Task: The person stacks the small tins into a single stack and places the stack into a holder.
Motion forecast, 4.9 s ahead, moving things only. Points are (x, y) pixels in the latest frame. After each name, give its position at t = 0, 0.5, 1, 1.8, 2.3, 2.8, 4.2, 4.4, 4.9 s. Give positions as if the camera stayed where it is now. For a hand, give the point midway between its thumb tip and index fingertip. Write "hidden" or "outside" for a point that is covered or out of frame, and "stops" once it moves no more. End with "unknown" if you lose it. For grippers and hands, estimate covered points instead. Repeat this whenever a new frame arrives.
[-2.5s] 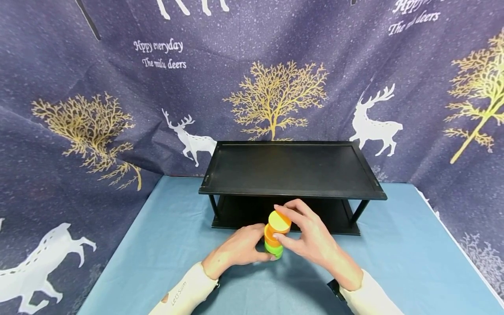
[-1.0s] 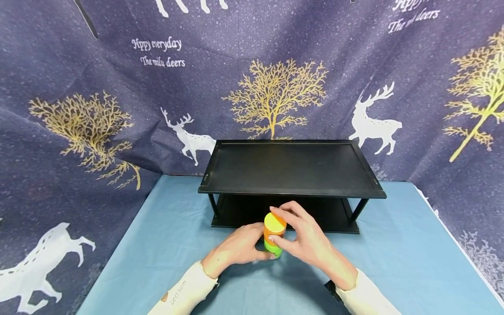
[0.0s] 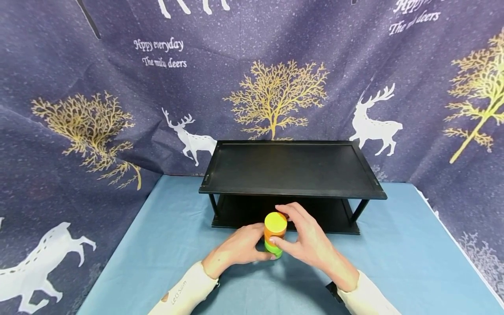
right hand: (272, 226) (273, 228) (277, 231) (278, 247) (279, 247) (276, 245) stops

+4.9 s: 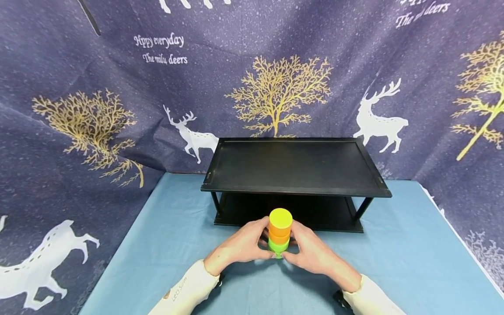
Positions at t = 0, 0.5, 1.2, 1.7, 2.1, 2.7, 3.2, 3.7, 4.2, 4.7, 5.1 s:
orange plastic cup: (280, 220) (281, 220) (282, 218) (286, 216) (286, 213) (287, 208) (290, 204) (290, 199) (292, 193) (295, 185) (295, 179)
stacked green and orange cups: (279, 242) (279, 243) (280, 242) (282, 240) (283, 238) (284, 235) (286, 230) (287, 227) (288, 222) (290, 214) (290, 209)
left hand: (277, 243) (278, 244) (278, 243) (280, 242) (281, 240) (281, 236) (283, 232) (283, 229) (285, 225) (287, 216) (286, 211)
right hand: (278, 243) (278, 243) (279, 243) (282, 241) (284, 239) (284, 236) (286, 232) (286, 228) (287, 224) (290, 216) (290, 211)

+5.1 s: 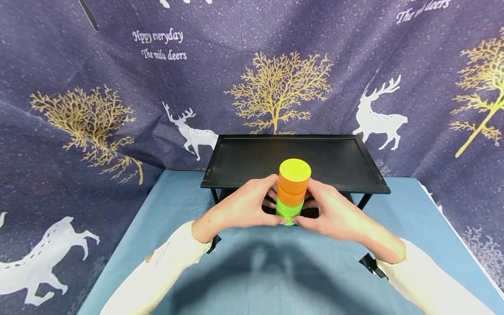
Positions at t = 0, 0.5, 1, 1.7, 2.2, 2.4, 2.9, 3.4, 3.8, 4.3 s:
orange plastic cup: (295, 176) (296, 167) (298, 157) (297, 146) (297, 138) (298, 135) (296, 132) stops
stacked green and orange cups: (290, 206) (291, 197) (292, 186) (293, 175) (293, 166) (294, 163) (292, 158) stops
left hand: (286, 207) (287, 200) (287, 190) (288, 179) (288, 170) (288, 168) (287, 164) stops
right hand: (290, 208) (290, 199) (291, 189) (293, 177) (294, 168) (294, 166) (294, 161) stops

